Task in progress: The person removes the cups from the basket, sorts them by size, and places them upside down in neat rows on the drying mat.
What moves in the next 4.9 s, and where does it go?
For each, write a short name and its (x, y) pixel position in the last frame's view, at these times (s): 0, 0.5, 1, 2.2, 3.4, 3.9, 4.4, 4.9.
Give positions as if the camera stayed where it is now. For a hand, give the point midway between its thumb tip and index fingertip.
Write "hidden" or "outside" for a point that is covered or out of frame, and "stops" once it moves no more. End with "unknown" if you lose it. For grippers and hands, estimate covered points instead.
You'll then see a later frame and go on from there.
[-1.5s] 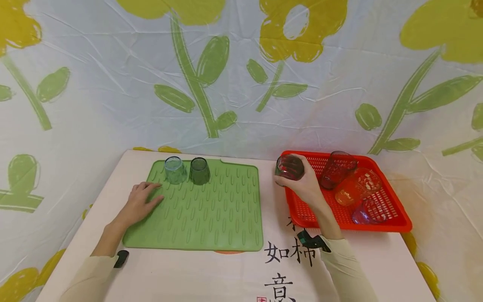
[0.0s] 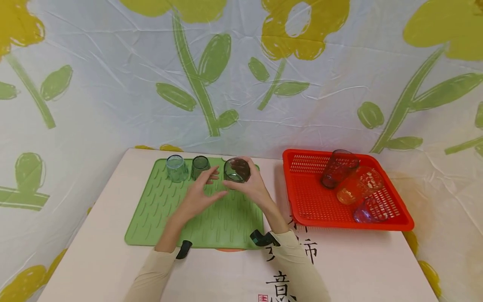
small dark grey glass cup: (236, 172) (229, 173) (230, 174) (226, 184) (232, 172) (231, 168) (226, 167) (224, 170)
left hand: (224, 180) (229, 178) (229, 179) (226, 180) (203, 180) (184, 186) (167, 189) (155, 191)
right hand: (230, 171) (223, 172) (225, 172) (221, 187) (228, 170) (227, 167) (222, 166) (221, 168)

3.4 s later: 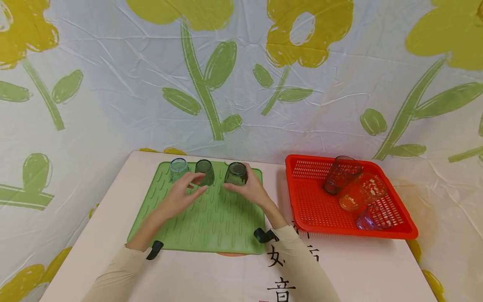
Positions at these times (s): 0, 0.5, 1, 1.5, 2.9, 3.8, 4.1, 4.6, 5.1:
small dark grey glass cup: (235, 175) (234, 171) (229, 171) (227, 173) stops
left hand: (206, 183) (187, 189) (170, 191) (159, 193) stops
right hand: (231, 174) (230, 170) (225, 169) (224, 171) (222, 174) (236, 171) (243, 171) (265, 171) (292, 177)

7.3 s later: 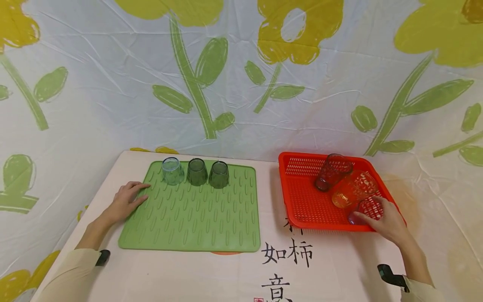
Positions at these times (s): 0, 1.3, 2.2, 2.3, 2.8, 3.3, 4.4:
small light blue glass cup: (365, 212) (378, 207) (356, 197) (350, 196) (321, 188) (298, 181) (249, 182)
left hand: (147, 192) (147, 192) (147, 192) (147, 192) (147, 192) (149, 190) (206, 187)
right hand: (367, 207) (377, 204) (351, 190) (345, 190) (316, 183) (292, 176) (243, 179)

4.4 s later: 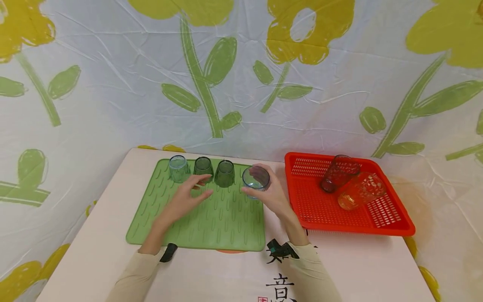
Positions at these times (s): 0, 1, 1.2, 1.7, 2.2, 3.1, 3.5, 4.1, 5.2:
small light blue glass cup: (255, 181) (238, 186) (236, 187) (236, 188) (238, 192) (239, 186) (244, 179) (249, 173) (246, 173)
left hand: (212, 185) (236, 190) (234, 190) (233, 188) (240, 191) (230, 189) (213, 187) (190, 189) (158, 192)
right hand: (249, 179) (235, 183) (239, 184) (239, 192) (234, 197) (234, 187) (238, 179) (244, 172) (243, 172)

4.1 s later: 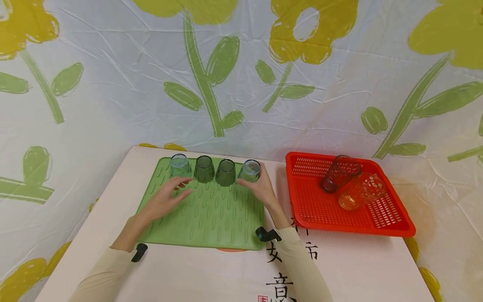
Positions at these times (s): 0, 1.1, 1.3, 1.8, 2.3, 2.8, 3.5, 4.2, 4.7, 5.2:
left hand: (191, 187) (159, 190) (158, 190) stops
right hand: (245, 171) (244, 171) (243, 171) (245, 173) (247, 174) (245, 174) (250, 171) (259, 162) (286, 159) (316, 160)

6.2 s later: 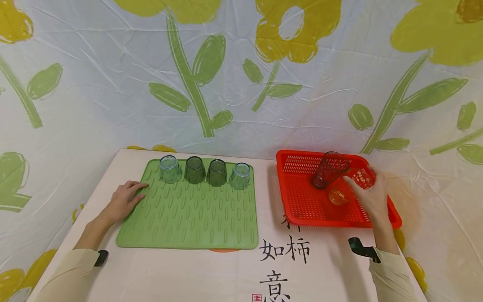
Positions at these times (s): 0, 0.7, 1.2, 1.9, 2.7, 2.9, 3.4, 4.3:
tall amber glass tumbler: (350, 186) (351, 187) (353, 190) (361, 188) (342, 176) (331, 175) (299, 174) (256, 177)
left hand: (145, 191) (145, 191) (145, 191) (145, 191) (145, 191) (145, 191) (145, 191) (165, 185)
right hand: (362, 172) (360, 181) (362, 183) (364, 179) (344, 170) (332, 169) (301, 167) (255, 171)

